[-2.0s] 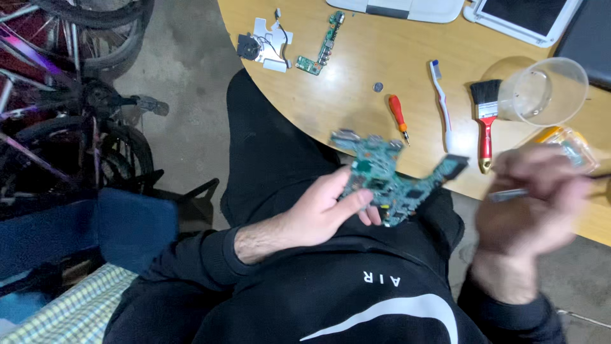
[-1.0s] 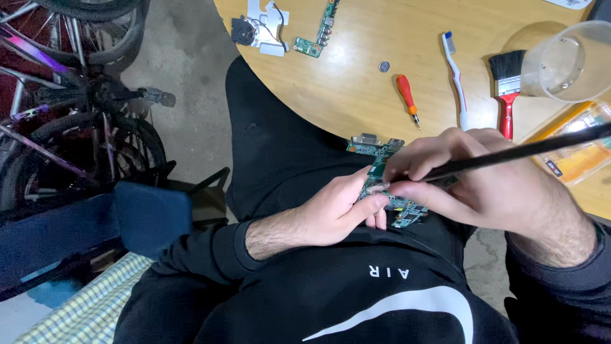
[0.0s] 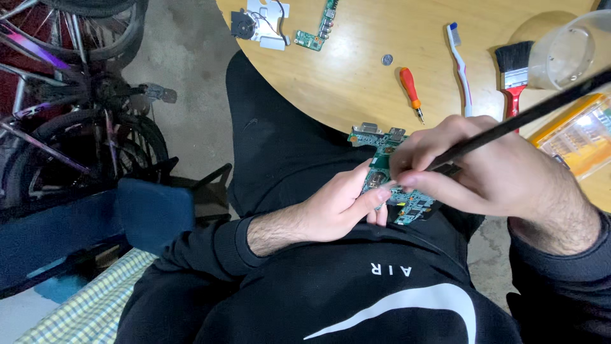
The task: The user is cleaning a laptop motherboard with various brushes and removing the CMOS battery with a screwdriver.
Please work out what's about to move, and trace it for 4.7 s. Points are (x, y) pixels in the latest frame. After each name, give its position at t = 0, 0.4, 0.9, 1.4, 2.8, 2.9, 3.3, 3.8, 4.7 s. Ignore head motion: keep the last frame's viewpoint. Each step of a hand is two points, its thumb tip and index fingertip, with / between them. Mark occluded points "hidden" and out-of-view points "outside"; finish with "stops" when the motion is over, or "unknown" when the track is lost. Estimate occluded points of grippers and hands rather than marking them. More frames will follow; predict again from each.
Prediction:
green laptop motherboard: (395, 185) (395, 186) (394, 187) (394, 174) (384, 173) (386, 175) (391, 175) (389, 179) (390, 179)
long thin black paintbrush: (506, 126) (502, 142) (500, 142) (512, 161) (491, 164) (478, 153) (497, 132) (490, 141) (492, 177)
left hand: (387, 193)/(396, 181) (386, 192)/(397, 181) (388, 193)/(398, 177) (385, 185)/(397, 156) (376, 181)/(395, 158) (377, 180)/(396, 160) (381, 181)/(395, 162) (385, 190)/(397, 164) (386, 189)/(396, 170)
right hand: (403, 186)/(405, 164) (394, 184)/(399, 187) (396, 187)/(392, 186) (430, 181)/(449, 178) (382, 176)/(380, 166) (382, 175)/(383, 166) (454, 160)/(448, 149) (404, 170)/(397, 170) (400, 194)/(394, 181)

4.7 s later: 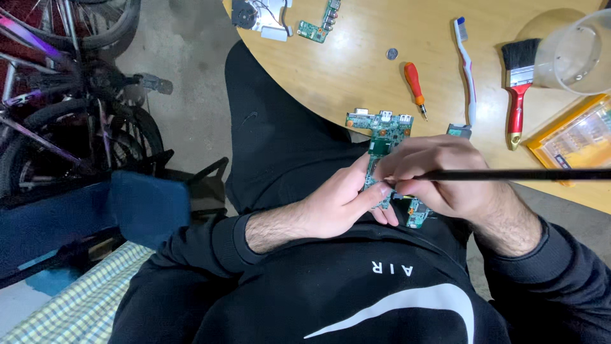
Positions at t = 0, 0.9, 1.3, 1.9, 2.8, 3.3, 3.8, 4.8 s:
green laptop motherboard: (393, 176) (395, 181) (396, 178) (395, 175) (409, 180) (415, 166) (414, 143) (321, 83)
long thin black paintbrush: (501, 175) (528, 181) (547, 177) (555, 182) (589, 155) (597, 164) (602, 169) (444, 52)
left hand: (389, 186)/(400, 166) (394, 205)/(403, 189) (395, 203)/(400, 191) (394, 200)/(402, 181) (394, 195)/(398, 187) (387, 181)/(398, 169) (335, 139)/(358, 107) (342, 117)/(319, 116)
right hand: (406, 191)/(399, 178) (415, 204)/(411, 194) (416, 201)/(405, 189) (410, 200)/(397, 186) (513, 172)/(505, 168) (446, 195)/(461, 160) (453, 148)/(458, 115) (442, 94)/(463, 90)

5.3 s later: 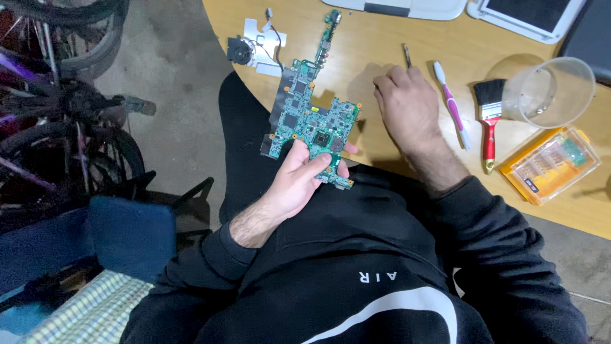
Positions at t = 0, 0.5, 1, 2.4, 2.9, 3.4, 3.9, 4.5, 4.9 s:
green laptop motherboard: (309, 125) (305, 122) (306, 121) (321, 133) (328, 135) (329, 134) (323, 133) (320, 132) (328, 137)
silver coin cell battery: (389, 93) (395, 92) hidden (352, 162) (350, 161) (349, 161) (345, 161) (343, 164) (349, 170)
left hand: (329, 153)/(319, 153) (329, 145)/(314, 145) (329, 150)/(331, 136) (340, 165)/(320, 169) (345, 167)/(322, 177) (347, 167)/(323, 179) (344, 161)/(332, 173) (337, 163)/(330, 169) (341, 170)/(342, 162)
right hand: (378, 93)/(379, 81) (409, 88)/(406, 87) (401, 91)/(400, 91) (355, 164)/(363, 146) (350, 157)/(364, 151) (351, 157)/(367, 148) (348, 157)/(366, 148) (348, 162)/(352, 163) (387, 140)/(377, 135)

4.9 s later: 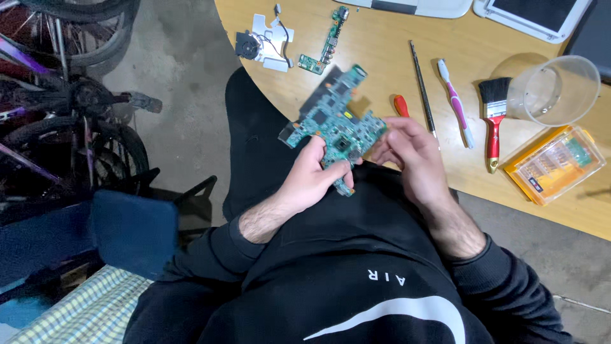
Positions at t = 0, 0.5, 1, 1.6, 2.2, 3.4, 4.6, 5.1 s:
green laptop motherboard: (333, 128) (378, 132) (385, 158) (366, 171) (366, 171) (366, 202) (383, 209) (383, 211)
long thin black paintbrush: (424, 93) (424, 93) (424, 93) (424, 93) (421, 94) (486, 198) (499, 96) (465, 106)
silver coin cell battery: (354, 157) (361, 162) (356, 172) (334, 164) (338, 166) (346, 197) (352, 201) (352, 202)
left hand: (345, 161)/(347, 153) (348, 166)/(343, 133) (343, 152)/(345, 130) (339, 140)/(330, 156) (341, 146)/(332, 164) (340, 155)/(389, 169) (381, 197)/(384, 183) (380, 198)/(388, 183)
right hand: (391, 133)/(381, 129) (394, 161)/(396, 149) (415, 156)/(415, 146) (400, 177)/(410, 171) (430, 126)/(442, 122) (385, 189)/(400, 187) (396, 171)/(363, 140) (397, 179)/(367, 163)

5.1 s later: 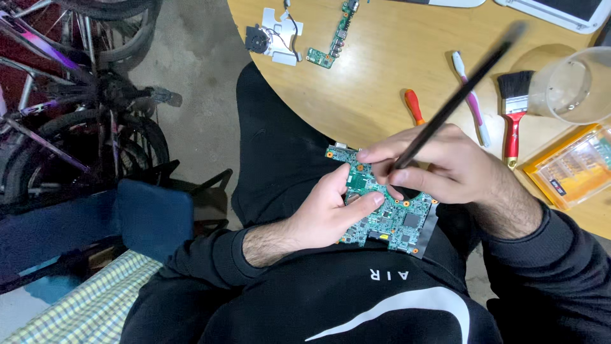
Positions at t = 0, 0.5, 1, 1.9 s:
long thin black paintbrush: (455, 101) (480, 118) (493, 173) (488, 170)
left hand: (381, 196)/(391, 181) (382, 196)/(390, 180) (381, 195)/(364, 195) (379, 199)/(373, 189)
right hand: (396, 177)/(365, 160) (395, 176)/(365, 158) (395, 187)/(380, 179) (395, 195)/(388, 187)

